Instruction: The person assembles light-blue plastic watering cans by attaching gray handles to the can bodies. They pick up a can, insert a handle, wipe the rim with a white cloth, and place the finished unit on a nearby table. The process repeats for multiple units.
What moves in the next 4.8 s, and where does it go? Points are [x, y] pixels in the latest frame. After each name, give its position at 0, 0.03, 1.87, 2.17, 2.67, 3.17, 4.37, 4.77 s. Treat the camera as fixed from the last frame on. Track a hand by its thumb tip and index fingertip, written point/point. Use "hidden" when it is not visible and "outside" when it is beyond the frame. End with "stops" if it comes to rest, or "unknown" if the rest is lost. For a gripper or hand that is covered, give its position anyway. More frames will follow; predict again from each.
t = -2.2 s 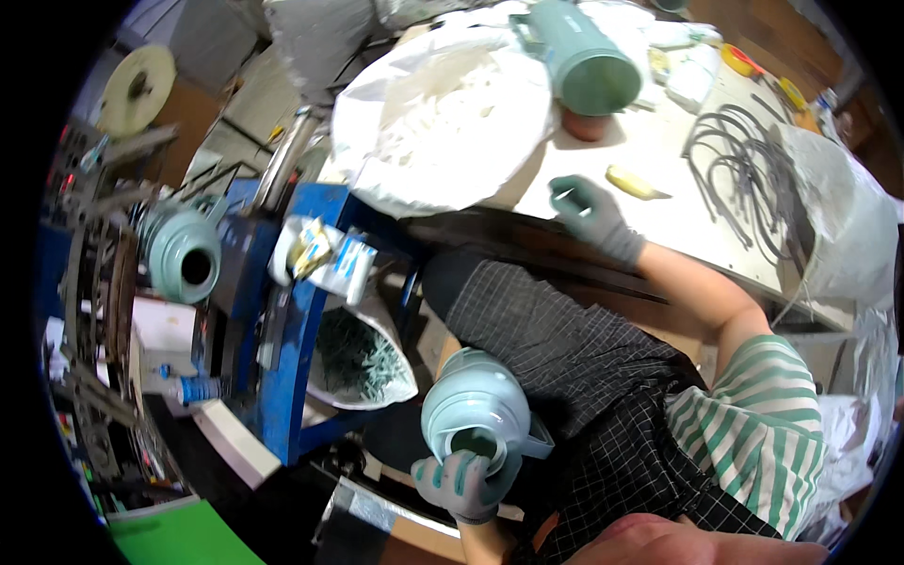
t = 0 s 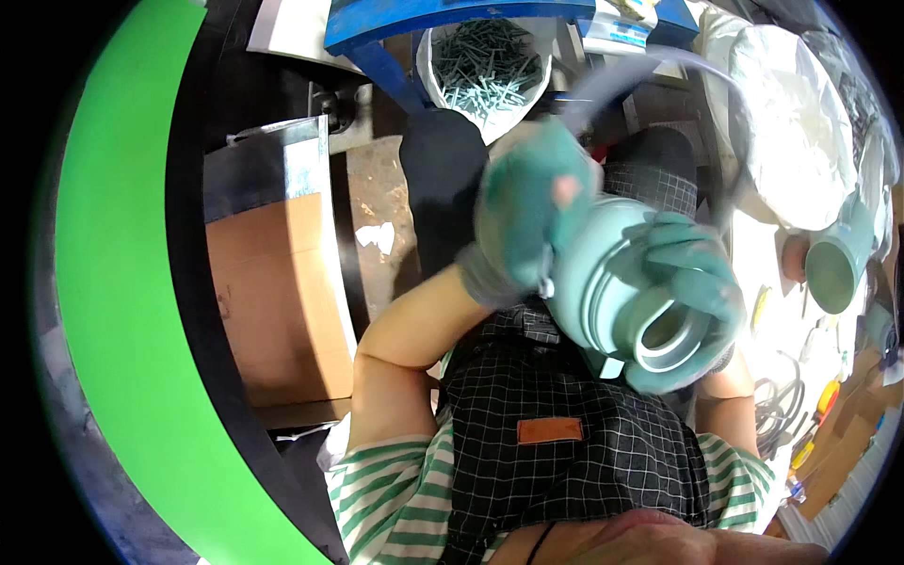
light-blue plastic can body: [629, 282] [611, 281] [620, 228] [760, 305] [825, 355] [814, 360] stops
light-blue plastic can body: hidden hidden hidden [317, 206] [295, 232] [302, 169] [554, 193] [568, 208]
gray curved handle: [657, 59] [636, 51] outside hidden hidden hidden hidden hidden
left hand: [583, 174]/[568, 202] [544, 159]/[544, 197] [565, 195]/[504, 49] [423, 117]/[405, 92] [314, 257]/[288, 277] [310, 241]/[293, 243] [553, 241]/[566, 210] [593, 272]/[593, 226]
right hand: [648, 324]/[662, 262] [657, 293]/[674, 237] [731, 245]/[717, 215] [818, 290]/[836, 288] [833, 313]/[843, 309] [567, 185]/[576, 127] [547, 215]/[575, 155] [568, 234]/[581, 166]

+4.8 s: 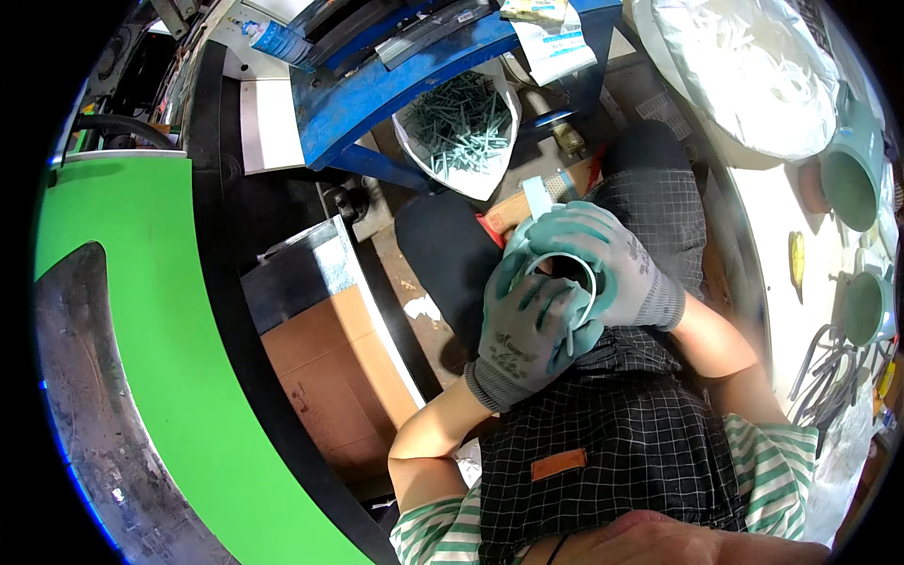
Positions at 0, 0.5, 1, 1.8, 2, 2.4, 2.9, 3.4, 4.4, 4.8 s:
light-blue plastic can body: [554, 275] [519, 241] [515, 198] [577, 250] [575, 245] [558, 246] [552, 253] [551, 237] [555, 257] [555, 257]
small white ring: hidden hidden hidden hidden [733, 105] [552, 215] [562, 271] hidden hidden hidden
left hand: [592, 329]/[577, 290] [561, 283]/[517, 250] [566, 264]/[491, 185] [607, 301]/[585, 218] [601, 275]/[570, 213] [566, 273]/[554, 254] [554, 282]/[544, 236] [537, 241]/[541, 220] [541, 59]/[527, 39] [541, 48]/[525, 38]
right hand: [553, 308]/[543, 242] [526, 272]/[503, 194] [537, 254]/[510, 161] [771, 91]/[769, 87] [724, 100]/[720, 87] [588, 282]/[573, 241] [587, 287]/[572, 268] [576, 281]/[562, 272] [565, 54]/[563, 45] [562, 53]/[556, 36]

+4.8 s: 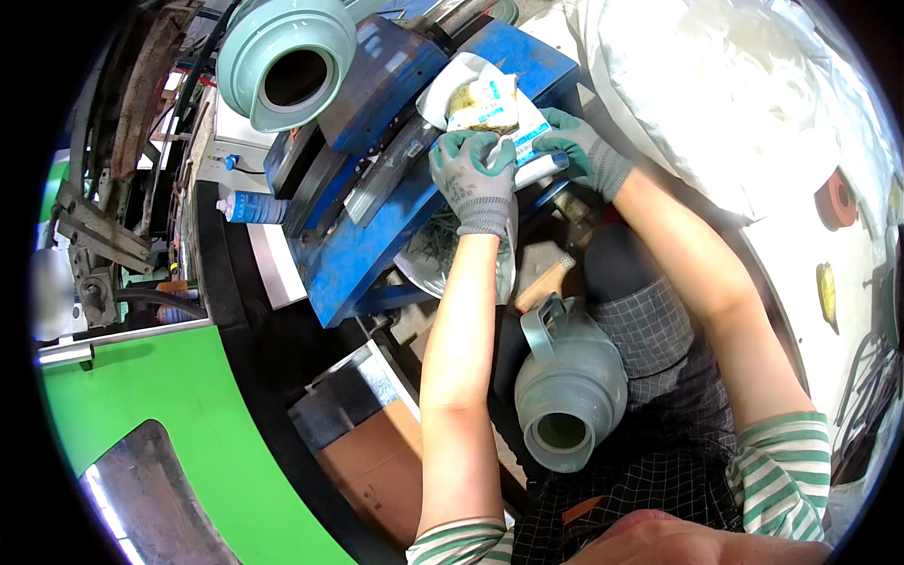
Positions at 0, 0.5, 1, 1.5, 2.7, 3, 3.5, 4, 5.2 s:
light-blue plastic can body: [569, 390] [569, 390] [617, 378] [726, 357] [617, 395] [674, 286] [542, 80] [241, 73] [190, 256]
light-blue plastic can body: [287, 62] [287, 62] [287, 62] [287, 62] [287, 62] [287, 62] [442, 400] [571, 462] [592, 413]
small blue-and-white sticker: [503, 147] [496, 153] [538, 309] [598, 457] [499, 368] hidden hidden hidden hidden
left hand: [509, 149]/[489, 143] [514, 166]/[501, 161] [534, 330]/[536, 322] [588, 454]/[588, 434] [463, 364]/[478, 336] [401, 126]/[317, 103] [496, 454]/[475, 482] [583, 466]/[588, 473] [567, 459]/[546, 454]
right hand: [534, 144]/[522, 122] [541, 142]/[525, 129] [623, 475]/[654, 369] [867, 236]/[801, 174] [755, 418]/[736, 279] [812, 385]/[772, 297] [800, 145]/[703, 109] [310, 31]/[284, 46] [859, 311]/[867, 298]

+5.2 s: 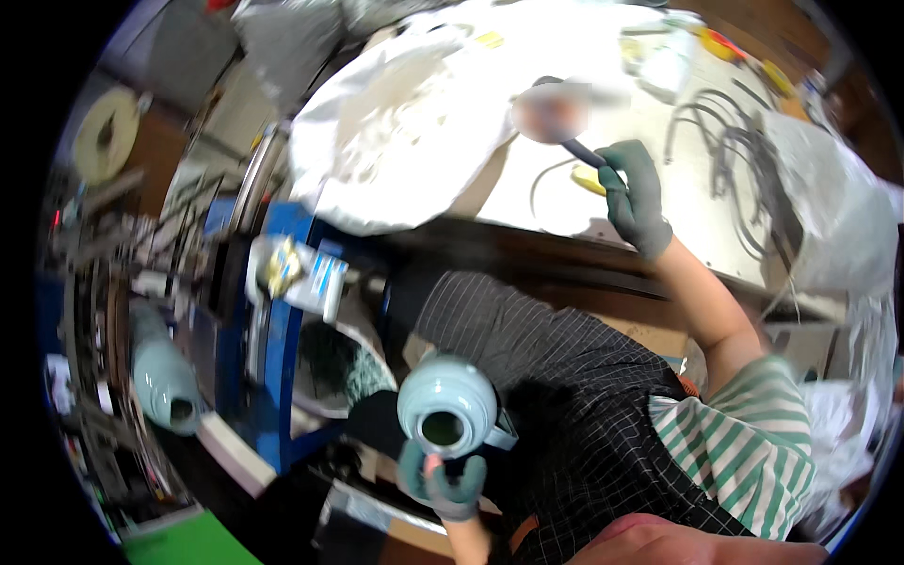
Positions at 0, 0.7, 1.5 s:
light-blue plastic can body: [448, 405] [372, 509] [429, 492]
gray curved handle: [565, 138] [275, 422] [363, 378]
left hand: [465, 452]/[425, 448] [309, 481]/[323, 475] [429, 468]/[429, 439]
right hand: [607, 170]/[602, 155] [462, 459]/[398, 436] [491, 431]/[446, 388]

